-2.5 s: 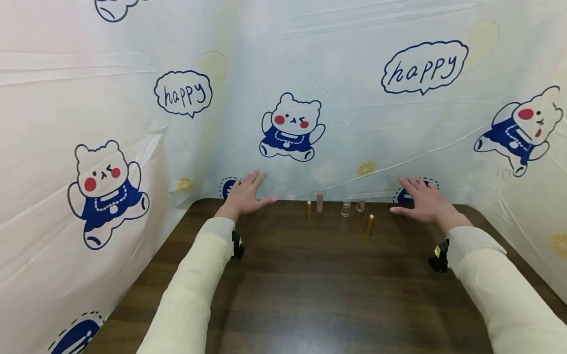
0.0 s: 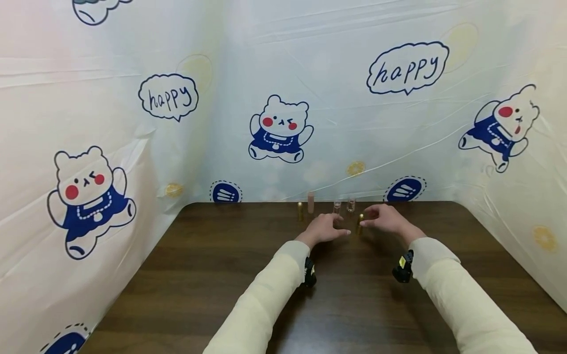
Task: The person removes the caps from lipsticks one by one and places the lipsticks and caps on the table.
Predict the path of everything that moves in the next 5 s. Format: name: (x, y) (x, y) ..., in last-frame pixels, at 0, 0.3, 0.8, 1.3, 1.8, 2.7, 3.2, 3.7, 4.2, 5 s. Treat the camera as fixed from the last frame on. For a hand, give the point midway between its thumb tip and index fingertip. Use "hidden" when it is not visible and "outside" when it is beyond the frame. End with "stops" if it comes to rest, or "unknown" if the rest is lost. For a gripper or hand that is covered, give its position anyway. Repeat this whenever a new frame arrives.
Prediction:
gold lipstick body: (359, 230) (359, 230) (359, 231) (354, 228) (346, 227) (338, 227) (335, 228) stops
gold lipstick cap: (361, 219) (361, 219) (360, 220) (357, 217) (350, 216) (344, 218) (342, 220) stops
left hand: (339, 226) (340, 225) (340, 227) (338, 226) (336, 228) (330, 232) (327, 234) (324, 236) stops
right hand: (355, 218) (352, 219) (351, 221) (347, 219) (341, 219) (334, 220) (332, 223) stops

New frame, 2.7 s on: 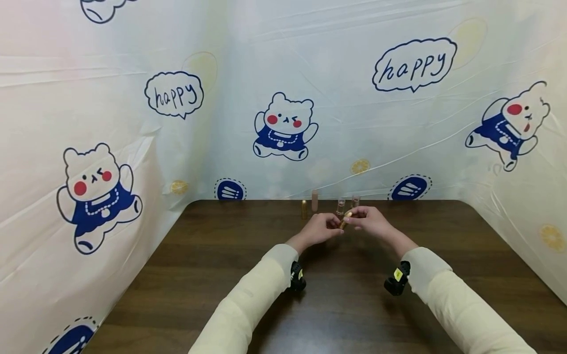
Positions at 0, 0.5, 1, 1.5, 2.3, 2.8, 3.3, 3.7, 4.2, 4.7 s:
gold lipstick body: (342, 225) (339, 227) (337, 228) (337, 228) (336, 227) (335, 226) (326, 224) (321, 221) (314, 219) (302, 213)
gold lipstick cap: (348, 216) (346, 219) (344, 221) (344, 220) (343, 218) (342, 218) (353, 211) (352, 211) (357, 212) (363, 212)
left hand: (334, 230) (331, 232) (329, 234) (328, 234) (326, 232) (325, 231) (316, 230) (312, 226) (306, 224) (294, 220)
right hand: (338, 218) (336, 222) (334, 224) (335, 223) (333, 222) (333, 221) (343, 213) (345, 213) (348, 215) (354, 216)

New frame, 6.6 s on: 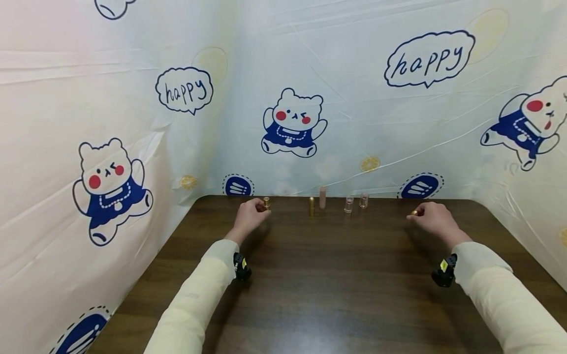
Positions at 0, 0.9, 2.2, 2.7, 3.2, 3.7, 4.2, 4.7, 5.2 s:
gold lipstick body: (267, 204) (252, 207) (244, 212) (244, 214) stops
gold lipstick cap: (414, 213) (431, 221) (433, 225) (433, 225) hidden hidden hidden (433, 228) (433, 228)
left hand: (259, 210) (244, 214) (236, 218) (236, 220) stops
right hand: (404, 220) (423, 229) (424, 233) (423, 233) (422, 218) (405, 206) (387, 202) (373, 201) (364, 201)

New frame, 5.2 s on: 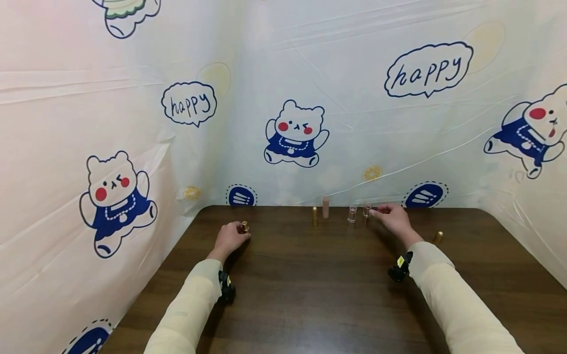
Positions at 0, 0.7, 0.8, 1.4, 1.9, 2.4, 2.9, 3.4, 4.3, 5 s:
rose-gold lipstick body: (366, 215) (365, 217) (365, 217) (366, 216) (369, 214) (372, 213) (372, 213) (370, 214) (362, 217) (351, 222)
clear lipstick cap: (367, 208) (366, 210) (366, 210) (368, 210) (370, 207) (374, 205) (375, 205) (372, 206) (364, 209) (355, 214)
left hand: (238, 233) (238, 234) (239, 234) (239, 235) (239, 231) (241, 225) (244, 220) (252, 216) (273, 217) (291, 219)
right hand: (367, 210) (359, 209) (358, 209) (360, 209) (363, 206) (367, 204) (368, 202) (365, 204) (357, 208) (346, 214)

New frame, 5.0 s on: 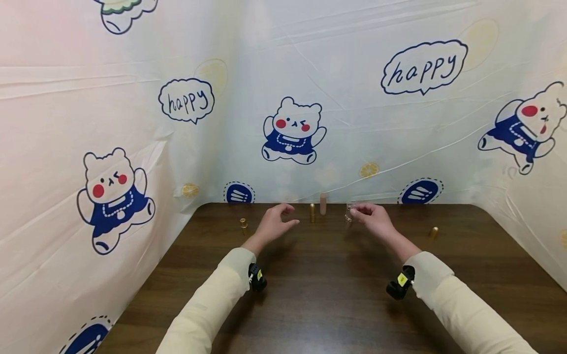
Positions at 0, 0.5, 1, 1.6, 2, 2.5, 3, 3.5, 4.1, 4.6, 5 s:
rose-gold lipstick body: (348, 218) (339, 222) (329, 223) (323, 226) (322, 228) (322, 229) (322, 229) (321, 229) (319, 228) (316, 227) (312, 226)
clear lipstick cap: (352, 210) (342, 213) (335, 213) (329, 216) (328, 218) (327, 219) (327, 220) (327, 220) (331, 213) (336, 213) (342, 213)
left hand: (289, 216) (300, 220) (310, 224) (316, 230) (316, 233) (315, 235) (315, 235) (315, 235) (311, 237) (308, 235) (305, 235)
right hand: (344, 210) (334, 213) (325, 214) (320, 216) (319, 218) (318, 219) (318, 220) (318, 220) (325, 212) (331, 211) (336, 211)

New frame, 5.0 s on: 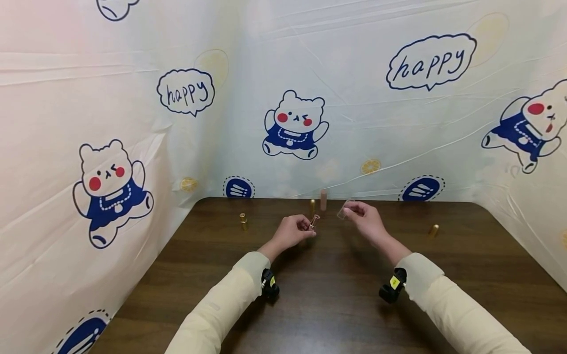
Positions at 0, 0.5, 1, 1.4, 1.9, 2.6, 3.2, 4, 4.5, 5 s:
rose-gold lipstick body: (313, 222) (310, 222) (305, 221) (300, 219) (294, 215) (287, 208) (273, 194) (250, 187) (237, 190) (229, 199)
clear lipstick cap: (344, 209) (352, 209) (365, 209) (379, 209) (393, 210) (398, 212) (402, 216) stops
left hand: (305, 232) (302, 231) (298, 229) (293, 227) (288, 224) (281, 217) (267, 202) (244, 194) (232, 197) (223, 205)
right hand: (337, 208) (345, 206) (358, 204) (373, 204) (386, 205) (390, 210) (395, 215) stops

